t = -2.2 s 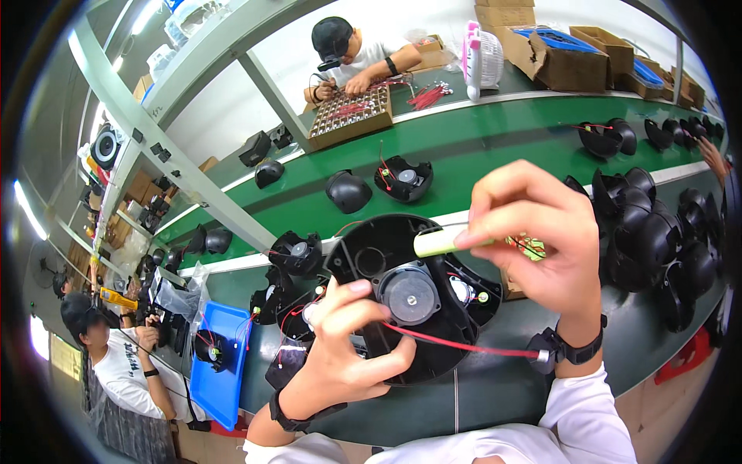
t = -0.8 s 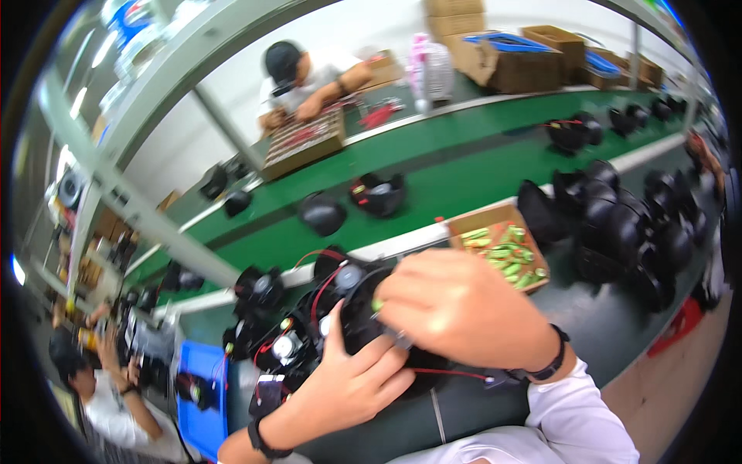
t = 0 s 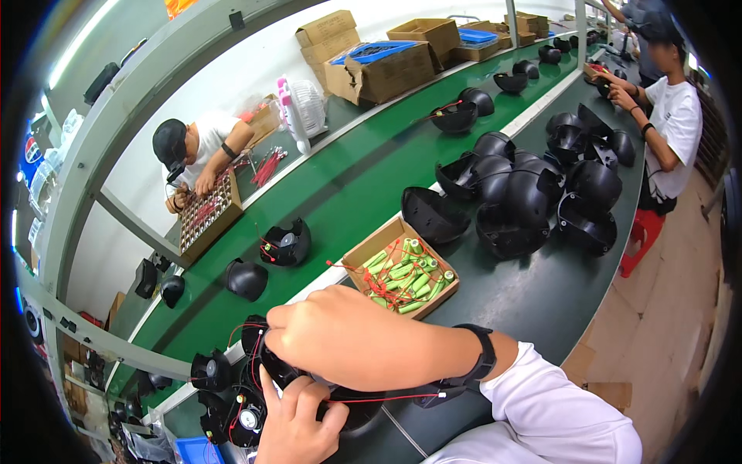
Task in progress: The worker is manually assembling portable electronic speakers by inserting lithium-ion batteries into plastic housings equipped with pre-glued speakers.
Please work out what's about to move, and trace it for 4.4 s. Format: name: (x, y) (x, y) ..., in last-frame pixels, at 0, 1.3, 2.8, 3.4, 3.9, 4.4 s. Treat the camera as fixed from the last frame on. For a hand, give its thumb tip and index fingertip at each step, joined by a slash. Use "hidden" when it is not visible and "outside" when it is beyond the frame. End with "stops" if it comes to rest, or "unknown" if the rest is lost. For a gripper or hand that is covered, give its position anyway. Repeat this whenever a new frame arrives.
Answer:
black housing with speaker: (313, 389) (315, 352) (340, 320) (194, 446) (138, 374) (192, 320)
green battery with wires: hidden (285, 356) (299, 287) (168, 408) (172, 346) (176, 323)
left hand: (328, 421)/(339, 409) (345, 396)/(342, 403) (331, 426)/(224, 388) outside/(187, 439) (133, 379)/(137, 377) (178, 337)/(177, 333)
right hand: (311, 356)/(305, 343) (273, 350)/(232, 311) (258, 337)/(260, 261) (307, 435)/(239, 308) (389, 418)/(364, 366) (330, 362)/(338, 336)

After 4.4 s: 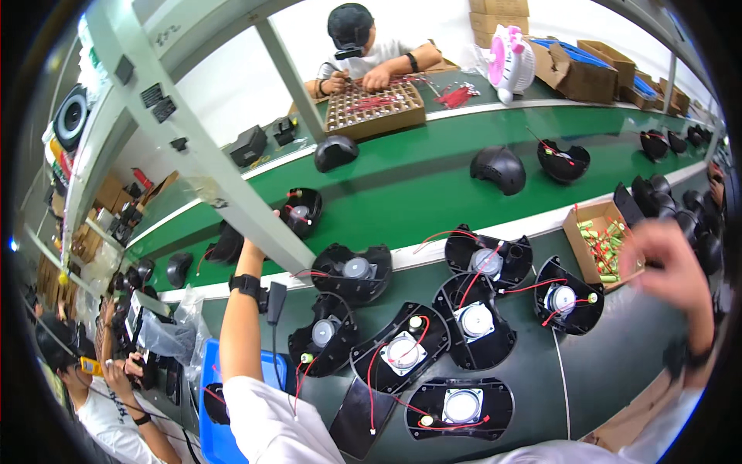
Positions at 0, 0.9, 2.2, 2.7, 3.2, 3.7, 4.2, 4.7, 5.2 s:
black domed plastic cover: (335, 152) (364, 143) (562, 122) (716, 233) hidden hidden hidden hidden hidden
black housing with speaker and battery: (566, 298) (566, 298) (566, 298) (566, 298) (566, 298) (573, 299) (580, 328) stops
black housing with speaker: (225, 245) (225, 245) (225, 245) (225, 245) (225, 245) (225, 245) (225, 245) (225, 245) (290, 213)
left hand: (291, 210)/(291, 206) (182, 157)/(211, 139) (189, 169)/(194, 160) (159, 175)/(174, 166) (148, 349)/(178, 327) outside (240, 373)/(250, 361) (267, 240)/(271, 254) (255, 232)/(263, 231)
right hand: (638, 292)/(639, 271) (383, 139)/(387, 134) (543, 142)/(522, 90) (708, 200)/(715, 216) (701, 206)/(698, 194) (581, 276)/(587, 271) (598, 296)/(605, 289) (655, 265)/(654, 257) (659, 228)/(658, 230)

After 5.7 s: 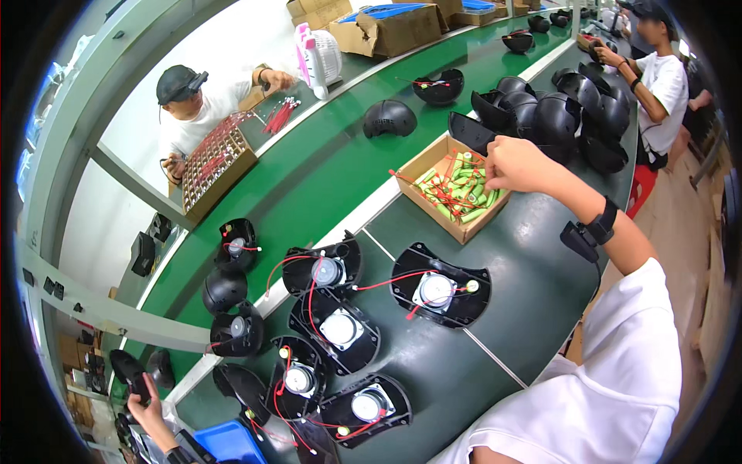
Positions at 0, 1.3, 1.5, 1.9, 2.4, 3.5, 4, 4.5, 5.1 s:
black housing with speaker: (130, 374) (475, 381) (475, 379) (474, 379) (479, 380) (482, 371) (491, 364) (492, 381) (529, 353)
green battery with wires: hidden (483, 360) (486, 364) (501, 343) (509, 356) hidden hidden (518, 401) (542, 317)
left hand: (137, 390)/(140, 374) (485, 419)/(444, 363) (482, 415)/(449, 364) (488, 413)/(451, 368) (503, 399)/(447, 384) (465, 365)/(446, 359) (469, 359)/(454, 355) (469, 374)/(447, 353) (488, 407)/(468, 367)
right hand: (497, 183)/(499, 178) (492, 357)/(486, 345) (498, 356)/(493, 349) (507, 334)/(501, 322) (514, 349)/(504, 337) (508, 419)/(494, 416) (508, 423)/(505, 414) (539, 371)/(525, 331) (504, 329)/(491, 329)

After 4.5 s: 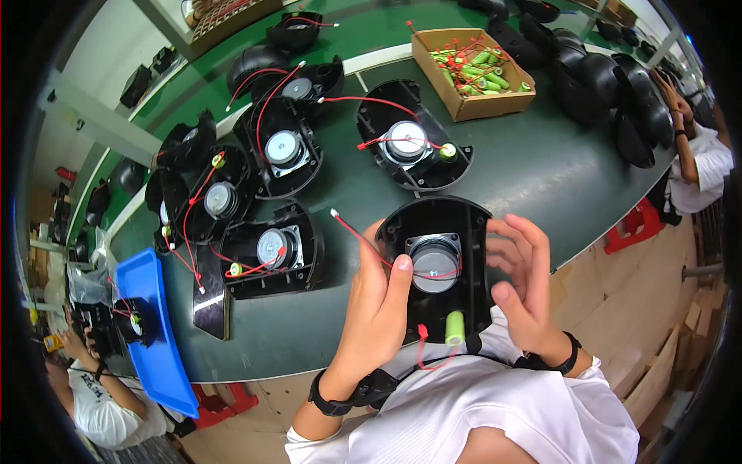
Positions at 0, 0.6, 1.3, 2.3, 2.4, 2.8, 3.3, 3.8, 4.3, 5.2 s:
black housing with speaker: (435, 269) (479, 264) (417, 296) (422, 297) (423, 303) (419, 298) (401, 291) (392, 284) (404, 294) (406, 304)
green battery with wires: (454, 327) (521, 233) (462, 259) (447, 267) (455, 272) (437, 266) (413, 258) (420, 259) (428, 260) (429, 267)
left hand: (409, 257)/(394, 223) (416, 317)/(411, 256) (452, 359)/(414, 300) (453, 344)/(423, 252) (453, 347)/(430, 257) (444, 342)/(435, 253) (457, 364)/(426, 279) (437, 339)/(419, 296) (407, 314)/(422, 295) (405, 318)/(424, 293)
right hand: (496, 293)/(497, 235) (472, 219)/(456, 215) (473, 273)/(482, 255) (442, 278)/(449, 269) (451, 285)/(454, 279) (444, 276)/(464, 283) (458, 315)/(451, 296) (467, 339)/(473, 319) (442, 260)/(429, 220) (443, 290)/(424, 242)

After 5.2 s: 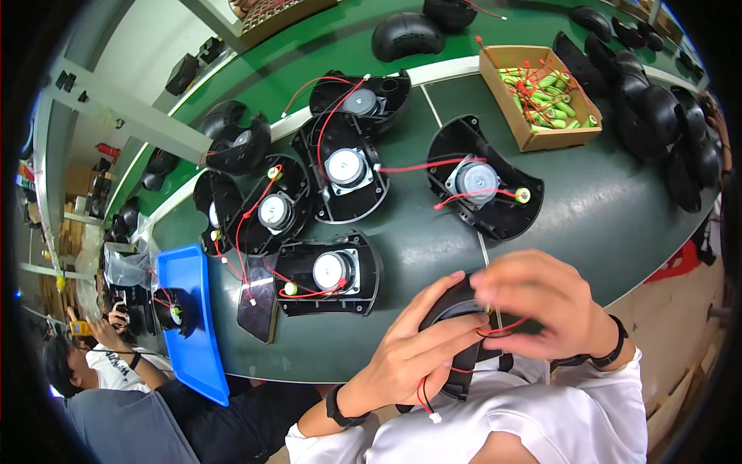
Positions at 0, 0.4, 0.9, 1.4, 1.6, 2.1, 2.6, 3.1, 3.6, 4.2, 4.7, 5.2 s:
black housing with speaker: (452, 336) (446, 341) (435, 340) (442, 314) (439, 305) (450, 320) (438, 315) (438, 320) (427, 316) (431, 314) (443, 343) (433, 318)
green battery with wires: (480, 305) (480, 309) (465, 312) hidden hidden hidden (458, 282) (456, 287) hidden hidden hidden hidden
black domed plastic cover: (224, 118) (224, 118) (224, 118) (224, 118) (239, 125) (218, 15) (545, 296) (506, 305) (485, 321) (485, 319) (497, 351) (505, 276)
left hand: (448, 349)/(471, 329) (432, 348)/(465, 326) (421, 357)/(445, 333) (442, 354)/(452, 330) (432, 349)/(453, 319) (434, 347)/(456, 320) (438, 335)/(446, 302) (435, 337)/(449, 307) (434, 344)/(446, 310) (437, 347)/(453, 314) (456, 372)/(480, 333) (378, 398)/(366, 339)
right hand: (490, 335)/(482, 294) (480, 324)/(461, 283) (471, 292)/(441, 248) (238, 102)/(211, 109) (223, 121)/(223, 115) outside (589, 295)/(552, 237) (537, 296)/(517, 245) (488, 331)/(468, 254) (505, 312)/(466, 245) (524, 371)/(455, 289) (551, 369)/(411, 202)

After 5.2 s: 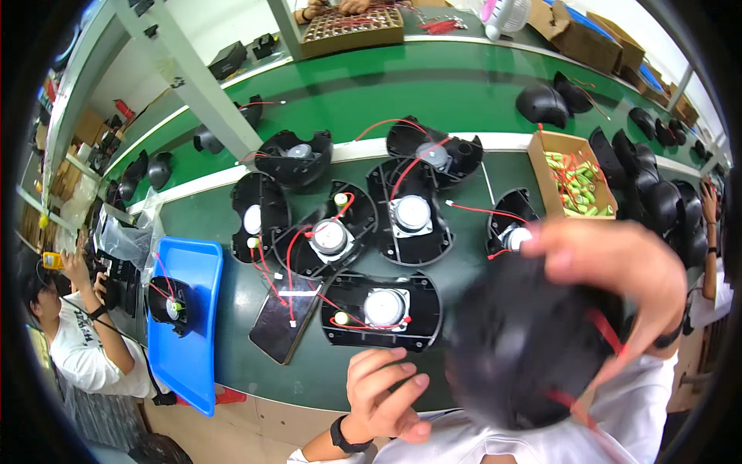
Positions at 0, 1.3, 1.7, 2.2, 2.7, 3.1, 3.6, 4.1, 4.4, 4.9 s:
black housing with speaker: (510, 354) (395, 72) stops
black domed plastic cover: (556, 325) (411, 70) stops
black housing with speaker: (247, 114) hidden (274, 111) (318, 45) (467, 361) (467, 351) (465, 334) (470, 350) stops
green battery with wires: hidden hidden hidden hidden hidden hidden hidden hidden (572, 190) (621, 195)
left hand: (436, 426)/(426, 375) (394, 383)/(389, 372) (388, 377)/(385, 370) (380, 382)/(376, 372) (504, 417)/(498, 366) (492, 402)/(495, 356) (484, 360)/(489, 353) (498, 375)/(483, 360) stops
right hand: (587, 387)/(549, 268) (267, 110)/(267, 107) (281, 106)/(284, 103) (330, 25)/(337, 32) (507, 387)/(504, 391) (525, 388)/(529, 374) (507, 419)/(491, 410) (585, 202)/(579, 188) (584, 203)/(583, 194) (620, 190)/(613, 175)

